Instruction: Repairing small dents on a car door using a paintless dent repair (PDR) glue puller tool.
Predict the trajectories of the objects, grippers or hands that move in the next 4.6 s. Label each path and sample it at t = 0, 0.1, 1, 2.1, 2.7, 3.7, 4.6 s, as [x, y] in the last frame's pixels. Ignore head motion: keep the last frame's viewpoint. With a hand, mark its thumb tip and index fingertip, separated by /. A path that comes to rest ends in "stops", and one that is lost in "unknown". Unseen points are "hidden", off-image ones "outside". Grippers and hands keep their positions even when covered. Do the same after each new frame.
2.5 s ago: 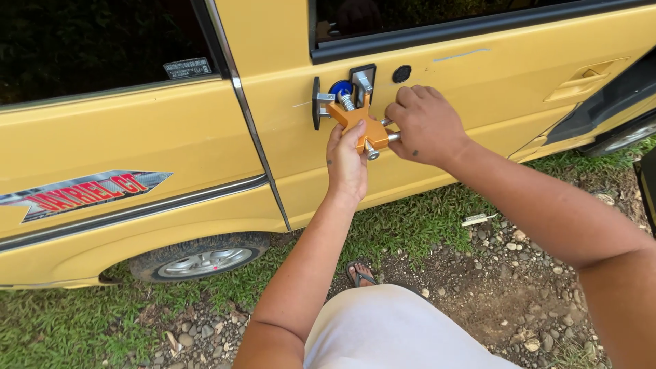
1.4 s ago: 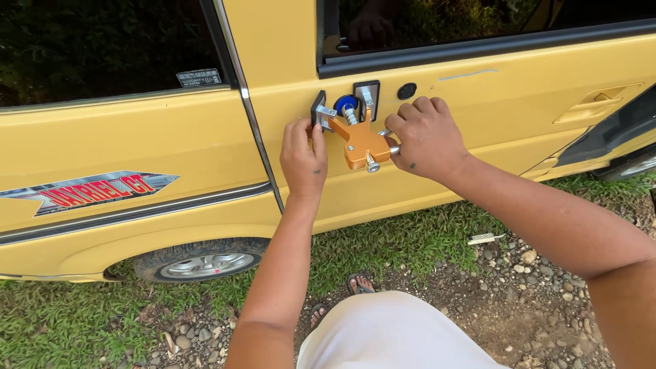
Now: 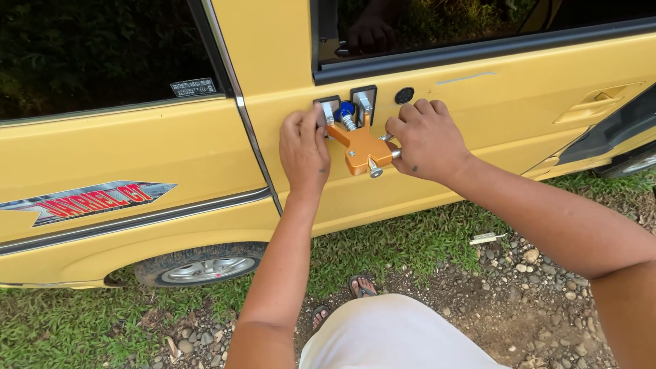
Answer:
left hand: [321, 127]/[316, 108] [321, 127]/[321, 111] [322, 126]/[318, 109] [320, 126]/[317, 107] [361, 182]/[379, 184] [364, 168]/[382, 165] [360, 162]/[381, 161]
right hand: [401, 155]/[397, 134] [400, 155]/[397, 134] [401, 153]/[407, 142] [395, 146]/[407, 144] [398, 144]/[395, 139] [397, 147]/[400, 141] [394, 143]/[402, 141]

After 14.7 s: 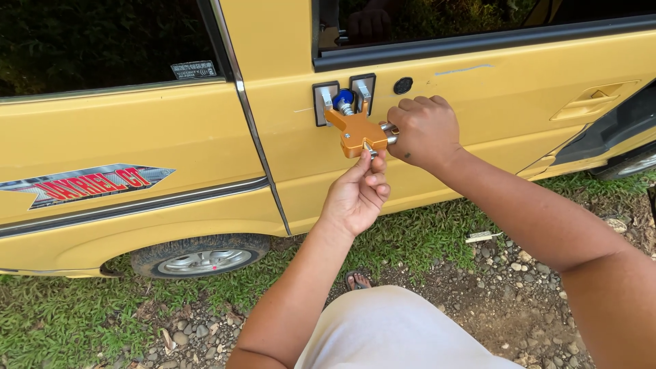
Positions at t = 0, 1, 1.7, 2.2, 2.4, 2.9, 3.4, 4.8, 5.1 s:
right hand: [392, 135]/[400, 128] [390, 137]/[393, 120] [386, 141]/[389, 119] [388, 143]/[390, 121] [388, 144]/[390, 120] [389, 144]/[391, 121] [392, 139]/[399, 128] [392, 140]/[399, 132] [394, 134]/[398, 133]

